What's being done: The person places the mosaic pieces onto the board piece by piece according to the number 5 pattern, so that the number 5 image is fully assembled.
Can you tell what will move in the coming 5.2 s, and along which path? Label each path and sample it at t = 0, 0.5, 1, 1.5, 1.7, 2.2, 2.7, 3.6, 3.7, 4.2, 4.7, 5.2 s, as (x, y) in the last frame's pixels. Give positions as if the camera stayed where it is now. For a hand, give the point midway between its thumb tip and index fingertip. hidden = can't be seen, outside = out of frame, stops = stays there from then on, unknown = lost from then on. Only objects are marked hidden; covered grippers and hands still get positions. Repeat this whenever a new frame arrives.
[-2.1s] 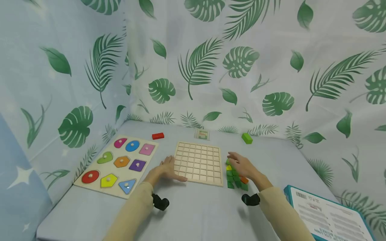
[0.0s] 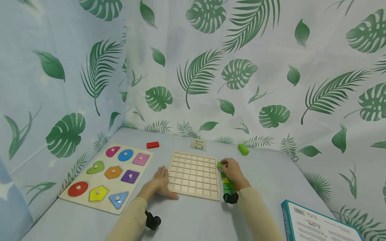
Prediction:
light green square tile: (220, 165) (211, 164) (205, 163) stops
light green square tile: (223, 175) (223, 175) (223, 175) (223, 175) (223, 175) (223, 175) (223, 174) (221, 166) (220, 165) (211, 163) (204, 162) (199, 162)
right hand: (227, 164) (219, 163) (212, 162) (213, 163) (214, 162) (227, 164) (227, 173) (227, 166) (225, 165) (217, 162) (210, 162) (205, 162)

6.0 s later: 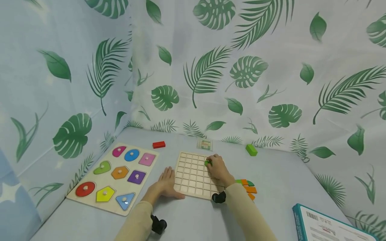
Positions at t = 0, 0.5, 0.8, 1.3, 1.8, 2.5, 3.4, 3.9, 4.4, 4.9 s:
light green square tile: hidden hidden hidden hidden (239, 183) (239, 183) (237, 176) (227, 169) (217, 165) (208, 164)
right hand: (213, 162) (219, 163) (227, 163) (235, 171) (242, 176) (246, 181) (242, 175) (233, 167) (223, 163) (214, 162)

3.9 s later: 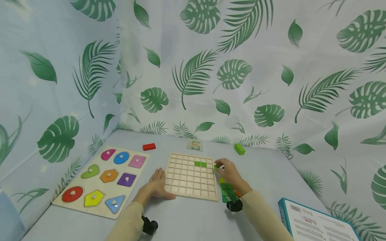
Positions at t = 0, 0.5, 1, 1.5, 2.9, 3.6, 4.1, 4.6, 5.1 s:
light green square tile: (217, 167) (207, 164) (198, 164) (192, 162) stops
right hand: (222, 165) (212, 162) (204, 162) (198, 159) (202, 159) (225, 169) (238, 172) (245, 177) (247, 178)

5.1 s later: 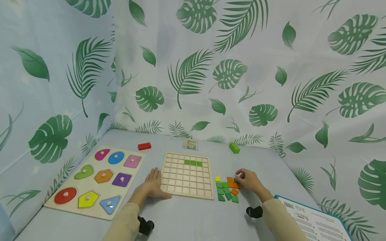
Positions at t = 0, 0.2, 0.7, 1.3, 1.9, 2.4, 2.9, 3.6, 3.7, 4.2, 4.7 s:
dark green rounded tile: (236, 178) (235, 177) (231, 175) (230, 173) (221, 166) (205, 162) (192, 160) (185, 160) (184, 160) stops
right hand: (242, 176) (241, 175) (236, 175) (235, 173) (225, 165) (210, 161) (197, 159) (190, 157) (189, 157) (187, 158) (191, 157)

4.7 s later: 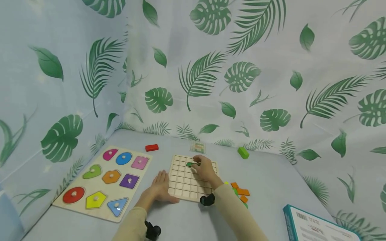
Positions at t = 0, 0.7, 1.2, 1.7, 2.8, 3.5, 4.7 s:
orange square tile: (235, 185) (235, 185) (235, 185) (234, 185) (231, 180) (213, 171) (190, 169)
right hand: (199, 161) (219, 167) (237, 176) (241, 183) (237, 179) (219, 169) (196, 166)

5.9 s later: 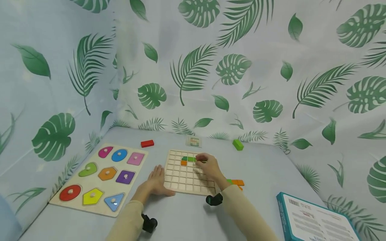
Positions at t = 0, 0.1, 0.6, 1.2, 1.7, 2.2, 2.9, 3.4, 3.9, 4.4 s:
orange square tile: (241, 183) (241, 183) (241, 183) (241, 183) (241, 183) (239, 179) (226, 168) (212, 167) (200, 165) (192, 164)
right hand: (203, 159) (208, 160) (231, 167) (246, 174) (247, 181) (246, 177) (232, 167) (219, 165) (207, 162) (199, 161)

